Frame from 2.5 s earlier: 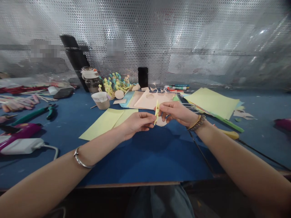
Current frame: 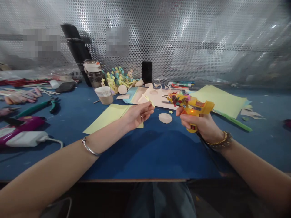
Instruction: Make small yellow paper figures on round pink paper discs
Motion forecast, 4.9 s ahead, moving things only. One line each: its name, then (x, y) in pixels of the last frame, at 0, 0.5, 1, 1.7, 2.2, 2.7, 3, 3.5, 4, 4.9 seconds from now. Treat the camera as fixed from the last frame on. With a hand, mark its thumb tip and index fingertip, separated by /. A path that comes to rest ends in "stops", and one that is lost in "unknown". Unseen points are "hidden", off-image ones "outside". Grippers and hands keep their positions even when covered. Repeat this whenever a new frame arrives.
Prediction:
small yellow paper figure: (150, 102) (150, 102) (151, 102) (151, 102) (151, 102) (151, 102) (151, 102) (151, 102) (163, 93) (168, 108)
yellow hot glue gun: (193, 108) (188, 114) (187, 115) (186, 116) (185, 116) (185, 115) (185, 115) (183, 116) (214, 88) (189, 95)
left hand: (151, 102)/(151, 106) (152, 102)/(150, 106) (153, 103)/(151, 106) (153, 103)/(151, 106) (153, 103)/(151, 107) (153, 103)/(151, 106) (153, 103)/(151, 106) (153, 104)/(151, 107) (164, 99)/(162, 102) (166, 113)/(166, 112)
right hand: (180, 115)/(180, 114) (175, 121)/(177, 119) (175, 122)/(178, 121) (174, 122)/(177, 122) (174, 122)/(178, 123) (174, 121)/(179, 123) (174, 121)/(180, 123) (173, 123)/(177, 123) (195, 94)/(199, 98) (185, 105)/(185, 109)

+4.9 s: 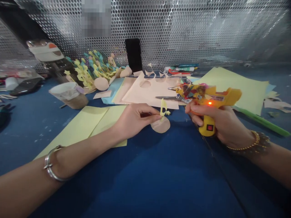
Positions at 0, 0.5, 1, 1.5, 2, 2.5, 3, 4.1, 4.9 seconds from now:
yellow hot glue gun: (210, 101) (209, 102) (208, 102) (208, 102) (208, 102) (208, 102) (208, 102) (206, 106) (254, 132)
right hand: (189, 106)/(189, 111) (189, 106)/(190, 111) (189, 106)/(189, 112) (189, 107)/(190, 112) (189, 107)/(188, 112) (188, 107)/(189, 113) (189, 106)/(188, 112) (184, 111)/(185, 115) (251, 145)/(234, 124)

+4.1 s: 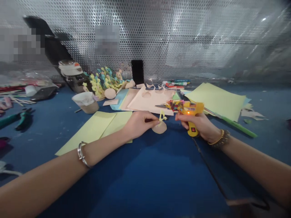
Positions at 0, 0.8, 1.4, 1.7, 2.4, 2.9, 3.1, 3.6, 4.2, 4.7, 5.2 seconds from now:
yellow hot glue gun: (188, 111) (222, 129) (244, 150) stops
left hand: (160, 122)/(159, 123) (159, 122)/(159, 122) (160, 122)/(160, 123) (159, 122)/(160, 124) (159, 122)/(159, 122) (155, 118)/(157, 117) (156, 115)/(158, 114) (160, 116)/(161, 116) stops
right hand: (177, 116)/(178, 119) (227, 143)/(216, 127) (198, 114)/(197, 111) (157, 108)/(157, 103) (161, 110)/(160, 110) (161, 110)/(160, 110) (161, 110)/(160, 110) (163, 108)/(160, 108) (165, 110)/(161, 110) (165, 112)/(160, 111) (168, 108)/(163, 108)

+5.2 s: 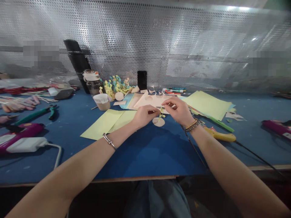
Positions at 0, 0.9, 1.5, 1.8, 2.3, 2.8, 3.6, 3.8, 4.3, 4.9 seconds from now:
left hand: (160, 112)/(161, 113) (160, 113)/(160, 114) (158, 111)/(159, 112) (156, 107)/(159, 102) (157, 110)/(162, 105) (156, 110)/(162, 107) (157, 109)/(162, 107) (156, 109)/(162, 107) (153, 106)/(158, 103) (152, 112)/(158, 109)
right hand: (166, 106)/(162, 106) (166, 106)/(162, 104) (165, 108)/(162, 107) (165, 108)/(163, 107) (162, 112)/(162, 108) (161, 112)/(162, 112) (161, 111)/(161, 111) (161, 112)/(161, 110) (162, 110)/(161, 108) (167, 107)/(164, 107)

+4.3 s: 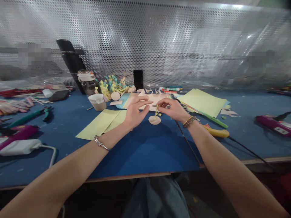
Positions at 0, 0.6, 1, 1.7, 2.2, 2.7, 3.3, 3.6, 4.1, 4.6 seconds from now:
left hand: (148, 105)/(153, 102) (147, 111)/(153, 108) (151, 111)/(155, 110) (152, 111)/(155, 110) (152, 116)/(155, 113) (155, 118)/(156, 118) (155, 117)/(155, 117) (154, 116)/(158, 114) (154, 117)/(156, 115) (154, 116)/(154, 116)
right hand: (158, 108)/(156, 107) (163, 106)/(160, 106) (161, 103)/(158, 104) (160, 106)/(157, 106) (163, 107)/(159, 105) (157, 112)/(157, 110) (156, 112)/(154, 111) (156, 111)/(154, 111) (156, 111)/(153, 110) (155, 114)/(153, 111)

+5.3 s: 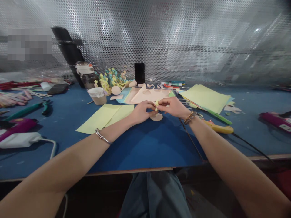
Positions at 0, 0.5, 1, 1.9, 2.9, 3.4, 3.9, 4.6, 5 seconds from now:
left hand: (156, 113)/(157, 113) (157, 112)/(156, 113) (156, 113)/(156, 113) (156, 112)/(155, 112) (156, 110)/(155, 111) (155, 113)/(155, 112) (155, 114)/(155, 114) (156, 109)/(154, 106) (155, 105)/(155, 106)
right hand: (156, 107)/(156, 109) (156, 109)/(156, 109) (157, 108)/(157, 110) (156, 109)/(156, 110) (158, 108)/(156, 108) (157, 109)/(156, 108) (157, 114)/(157, 114) stops

